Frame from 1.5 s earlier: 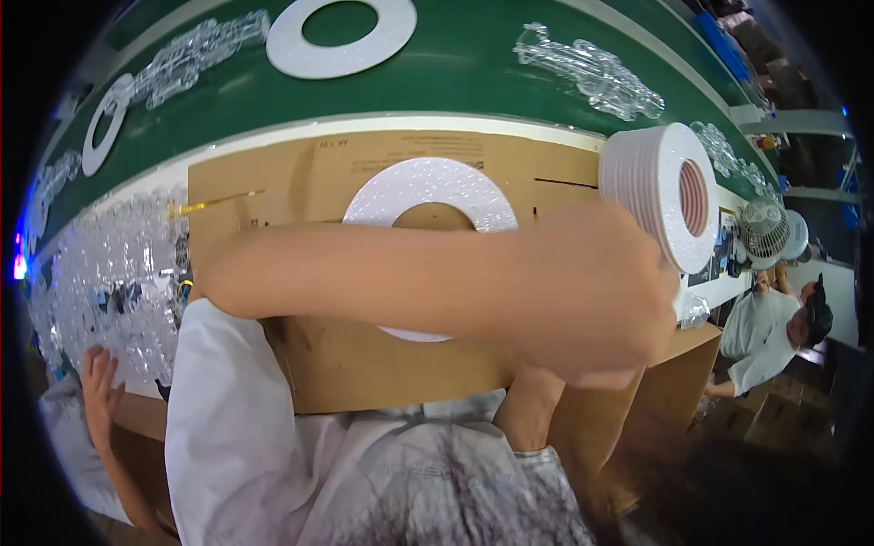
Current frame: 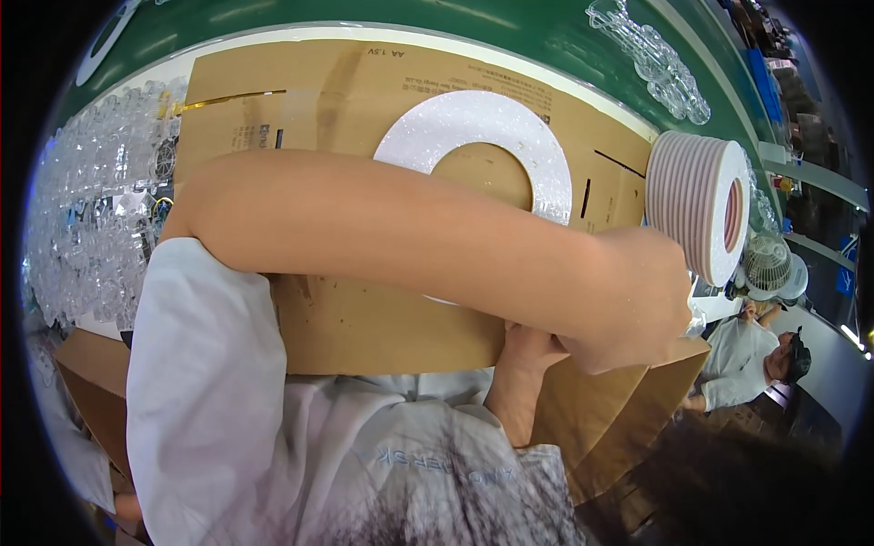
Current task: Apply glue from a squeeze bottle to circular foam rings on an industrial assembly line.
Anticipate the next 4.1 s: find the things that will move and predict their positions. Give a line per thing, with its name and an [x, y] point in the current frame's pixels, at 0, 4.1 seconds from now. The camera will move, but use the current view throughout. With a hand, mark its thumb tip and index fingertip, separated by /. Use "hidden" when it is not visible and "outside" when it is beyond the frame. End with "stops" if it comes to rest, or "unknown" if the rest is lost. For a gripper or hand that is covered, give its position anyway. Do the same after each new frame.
left hand: [592, 331]/[599, 321] [611, 330]/[617, 325]

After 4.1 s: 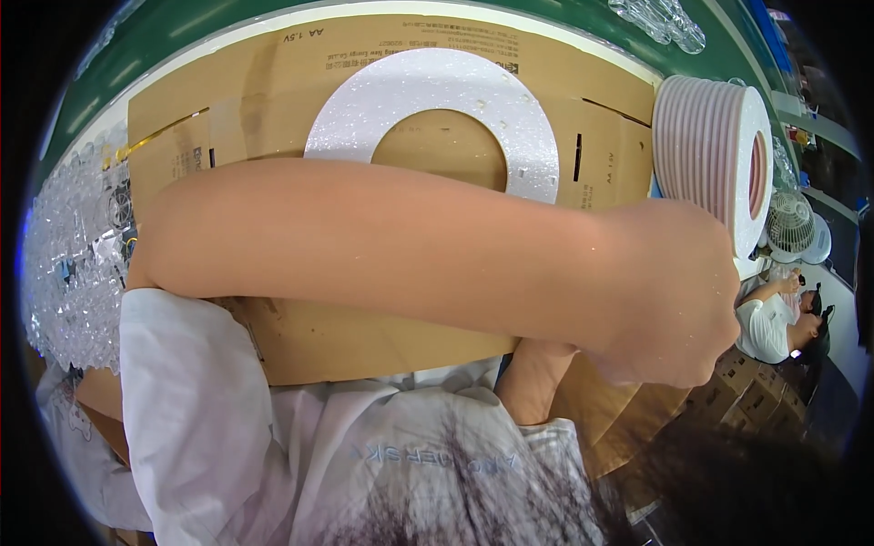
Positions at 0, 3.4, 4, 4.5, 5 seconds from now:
left hand: [617, 320]/[624, 313] [610, 338]/[614, 330] [614, 341]/[620, 315] [665, 345]/[657, 311] [671, 287]/[664, 261]

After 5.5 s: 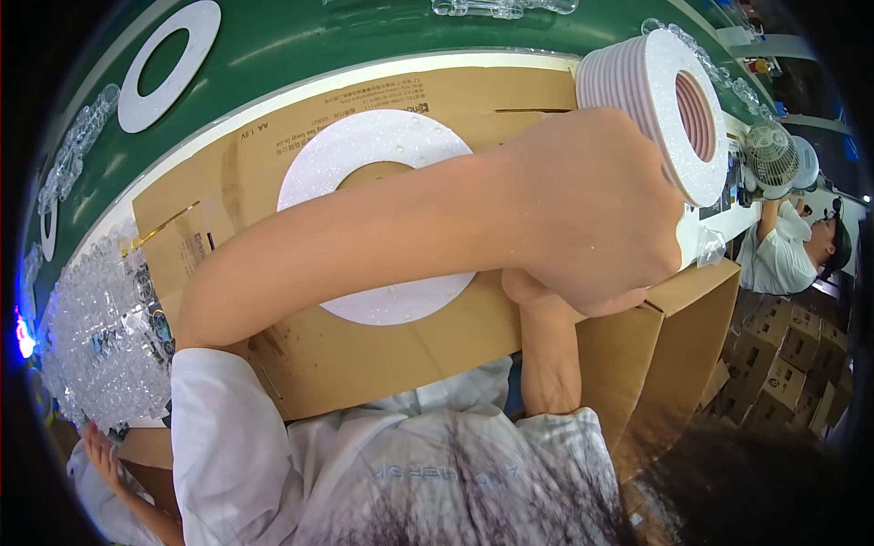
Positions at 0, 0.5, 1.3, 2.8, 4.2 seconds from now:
left hand: [601, 257]/[591, 231] [595, 260]/[585, 231] [584, 242]/[580, 210] [605, 248]/[597, 222] [609, 255]/[602, 236]
right hand: [516, 238]/[532, 207] [520, 232]/[529, 208] [498, 207]/[526, 174] [518, 193]/[529, 180] [572, 203]/[578, 196]

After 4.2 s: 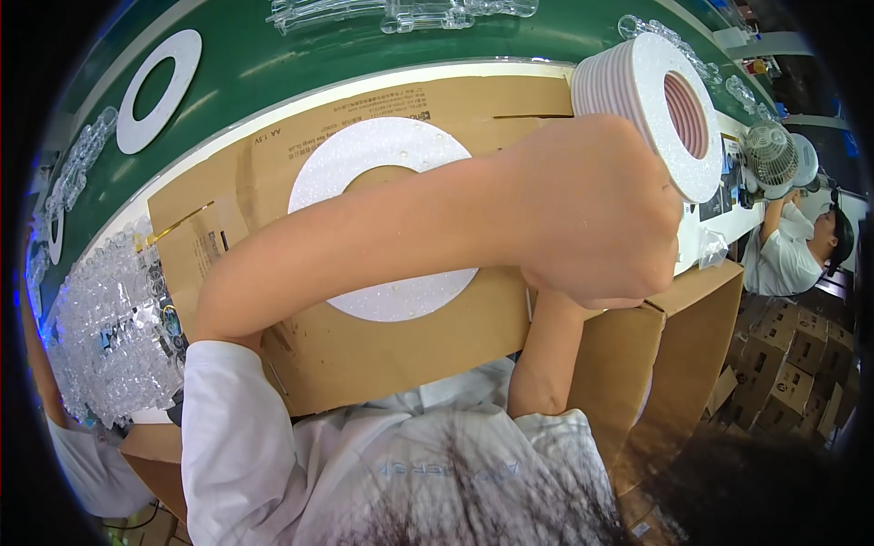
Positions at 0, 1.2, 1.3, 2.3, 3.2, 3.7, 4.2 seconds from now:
black glue squeeze bottle: hidden hidden hidden [581, 211] [589, 213] [585, 214] [617, 243]
clear plastic figure: [415, 12] [415, 12] [415, 12] [398, 7] [302, 5] [280, 4] [250, 16]
left hand: [605, 253]/[596, 233] [623, 256]/[603, 227] [627, 260]/[607, 230] [369, 57]/outside [262, 51]/outside [276, 48]/outside [425, 159]/[434, 130]
right hand: [573, 209]/[579, 202] [521, 177]/[534, 164] [520, 176]/[534, 160] [544, 207]/[555, 176] [560, 211]/[561, 174] [556, 218]/[560, 178] [596, 246]/[590, 191]

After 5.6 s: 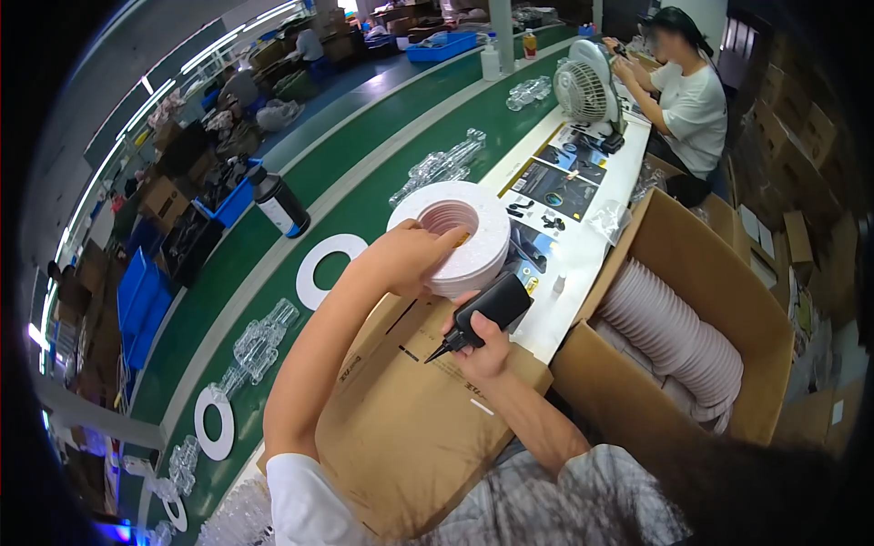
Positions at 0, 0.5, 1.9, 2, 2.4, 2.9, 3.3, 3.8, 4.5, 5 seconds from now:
black glue squeeze bottle: [489, 310] [485, 307] [416, 325] [357, 321] [345, 322] [332, 324] [324, 324] [326, 318] stops
small stack of white foam rings: [448, 225] [434, 220] [383, 389] stops
left hand: [426, 295]/[464, 235] [412, 285]/[444, 232] [365, 325]/[348, 284] [352, 320]/[331, 288] [320, 280]/[310, 299] [326, 282]/[316, 297] [323, 284]/[318, 295] [322, 285]/[317, 296] [321, 282]/[318, 295] [313, 287]/[307, 299]
right hand: [478, 314]/[457, 299] [475, 310]/[455, 295] [391, 350]/[386, 326] [360, 357]/[359, 332] [328, 341]/[308, 324] [329, 341]/[310, 319] [320, 342]/[306, 322] [321, 344]/[301, 315] [320, 340]/[305, 322] [321, 333]/[316, 316]

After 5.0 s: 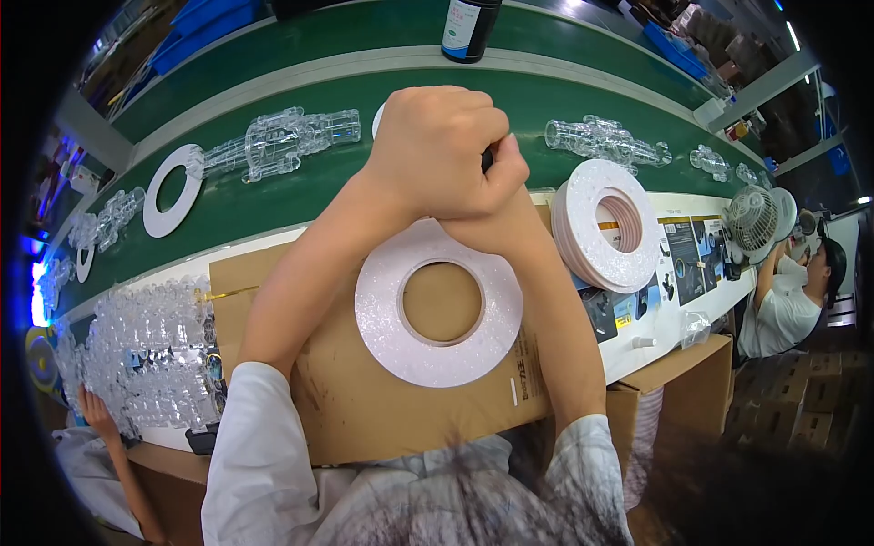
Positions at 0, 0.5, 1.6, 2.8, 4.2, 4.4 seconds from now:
black glue squeeze bottle: [464, 175] [465, 175] [452, 187] [445, 196] [456, 198] [456, 199]
left hand: [497, 141]/[474, 146] [495, 144]/[473, 150] [492, 160]/[458, 159] [484, 152]/[458, 154] [496, 147]/[470, 155] [495, 149]/[470, 155]
right hand: [433, 190]/[443, 166] [431, 194]/[438, 176] [408, 211]/[410, 180] [408, 210]/[411, 178] [421, 216]/[430, 186] [420, 218]/[430, 187]

